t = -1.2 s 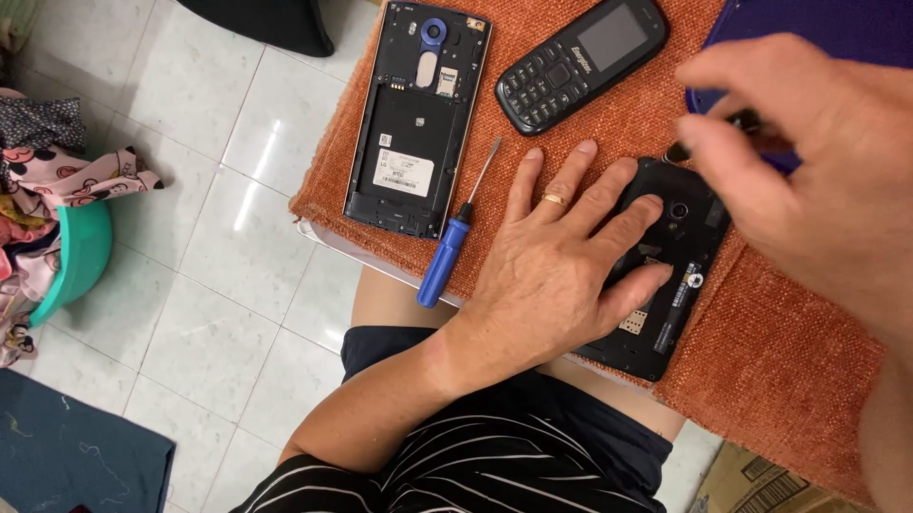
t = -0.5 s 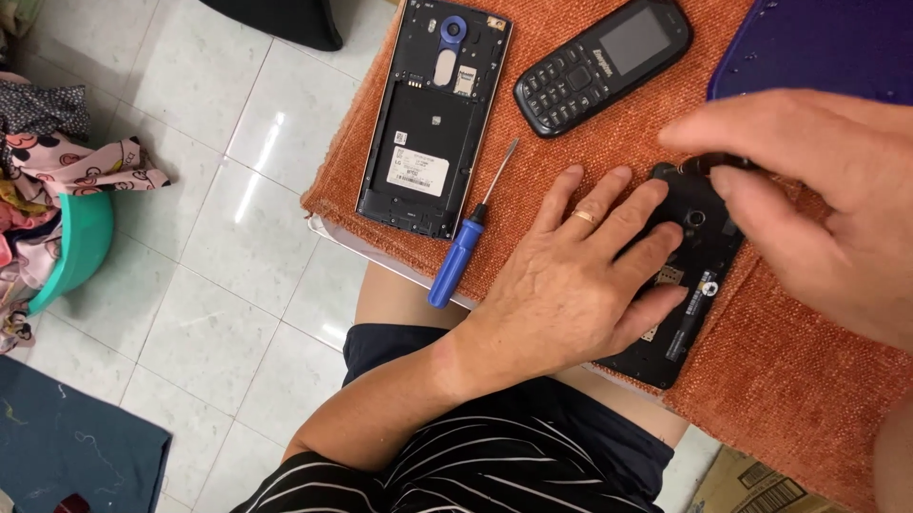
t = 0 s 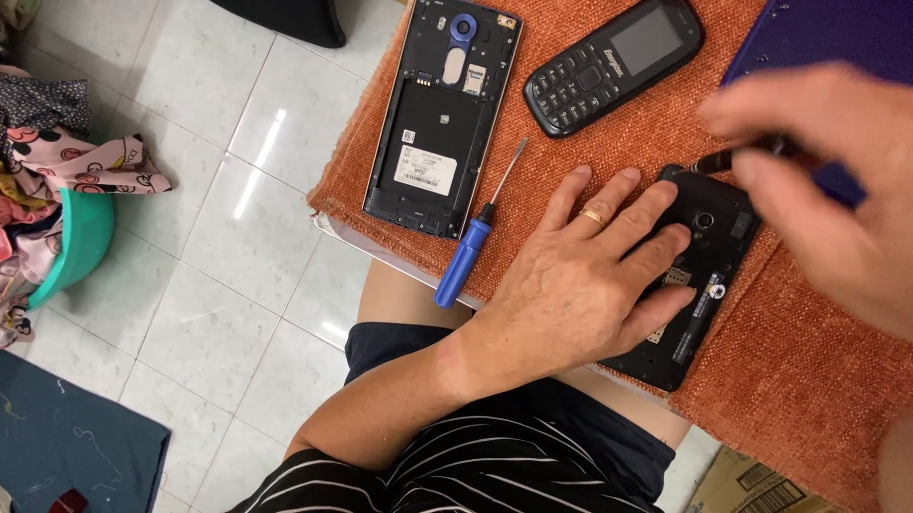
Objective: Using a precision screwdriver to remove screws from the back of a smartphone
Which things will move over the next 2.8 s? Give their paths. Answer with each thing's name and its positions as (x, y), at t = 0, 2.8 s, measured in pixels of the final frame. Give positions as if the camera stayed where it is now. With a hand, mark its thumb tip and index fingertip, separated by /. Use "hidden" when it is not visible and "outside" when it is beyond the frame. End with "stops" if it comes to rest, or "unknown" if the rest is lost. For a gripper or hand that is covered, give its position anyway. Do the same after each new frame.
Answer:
right hand: (749, 162)/(702, 109) (763, 138)/(686, 92)

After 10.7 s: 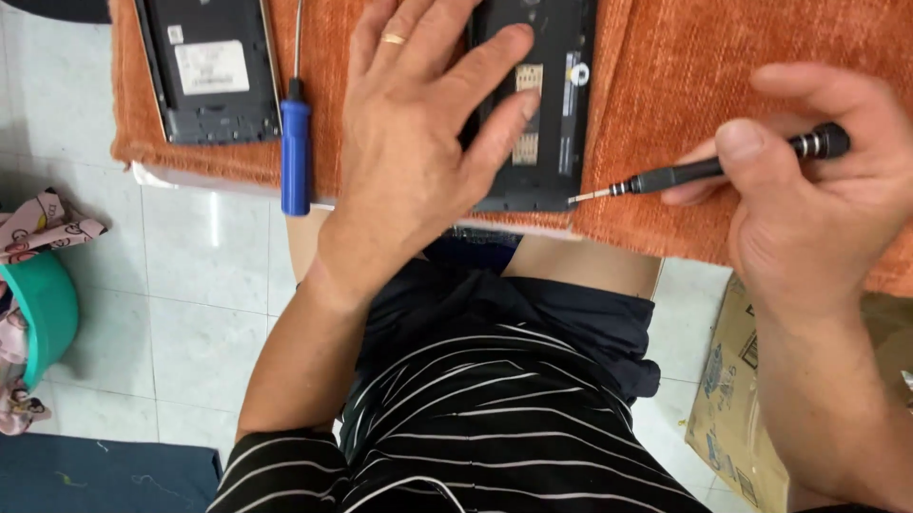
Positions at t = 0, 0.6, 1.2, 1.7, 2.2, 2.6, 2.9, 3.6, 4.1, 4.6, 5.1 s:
black precision screwdriver: (709, 168) (701, 176) (705, 176) (710, 173) (718, 171) (733, 169) (719, 180) (719, 179) (727, 177) (753, 174) (765, 155)
left hand: (538, 93)/(526, 41) (564, 214)/(559, 189) (576, 203)/(567, 191) (574, 199)/(556, 193) (578, 180)/(569, 193) (540, 169)/(540, 165) (533, 185)/(536, 175) (545, 190)/(537, 182) (606, 188)/(591, 172) (592, 181)/(598, 166) (539, 103)/(576, 130)
right hand: (732, 115)/(763, 81) (720, 118)/(749, 90) (721, 120)/(754, 88) (728, 116)/(760, 86) (740, 115)/(769, 85) (775, 113)/(807, 85) (756, 131)/(792, 105) (758, 133)/(792, 104) (776, 125)/(801, 101) (819, 123)/(843, 94) (866, 130)/outside

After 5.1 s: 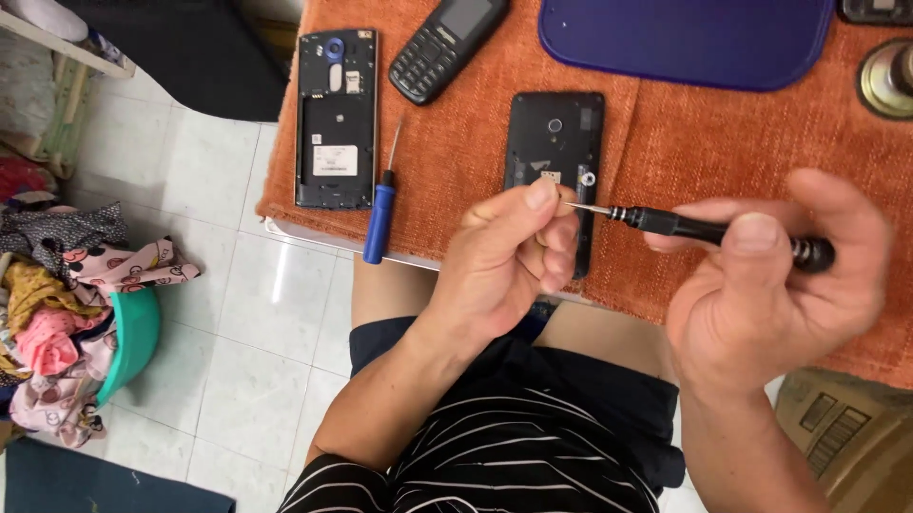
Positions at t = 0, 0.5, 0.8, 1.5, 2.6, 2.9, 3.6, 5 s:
black precision screwdriver: (699, 229) (696, 232) (697, 241) (690, 256) (686, 234) (685, 235) (664, 242) (689, 208)
left hand: (547, 188)/(573, 207) (538, 187)/(567, 216) (546, 190)/(563, 227) (557, 206)/(559, 229) (552, 202)/(559, 235) (554, 200)/(557, 240) (553, 186)/(547, 234) (556, 258)/(535, 216)
right hand: (756, 215)/(800, 179) (751, 214)/(806, 182) (751, 222)/(802, 191) (712, 240)/(782, 223) (714, 223)/(771, 183) (713, 226)/(773, 186) (693, 238)/(747, 210) (726, 200)/(772, 157)

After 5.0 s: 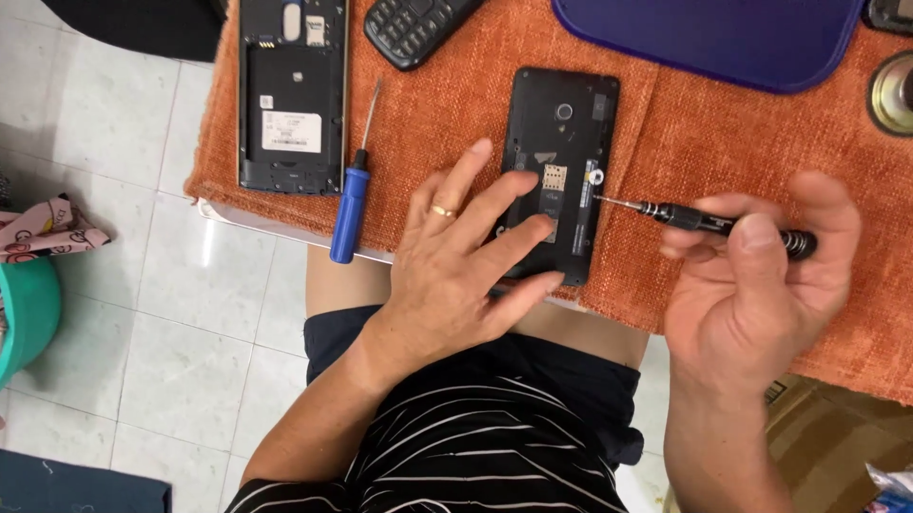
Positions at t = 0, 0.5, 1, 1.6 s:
black precision screwdriver: (706, 224) (726, 301) (695, 305) (647, 308)
left hand: (563, 272)/(545, 226) (569, 280)/(559, 264) stops
right hand: (749, 219)/(804, 178) (728, 284)/(768, 252) (686, 308)/(715, 255) (638, 315)/(623, 273)

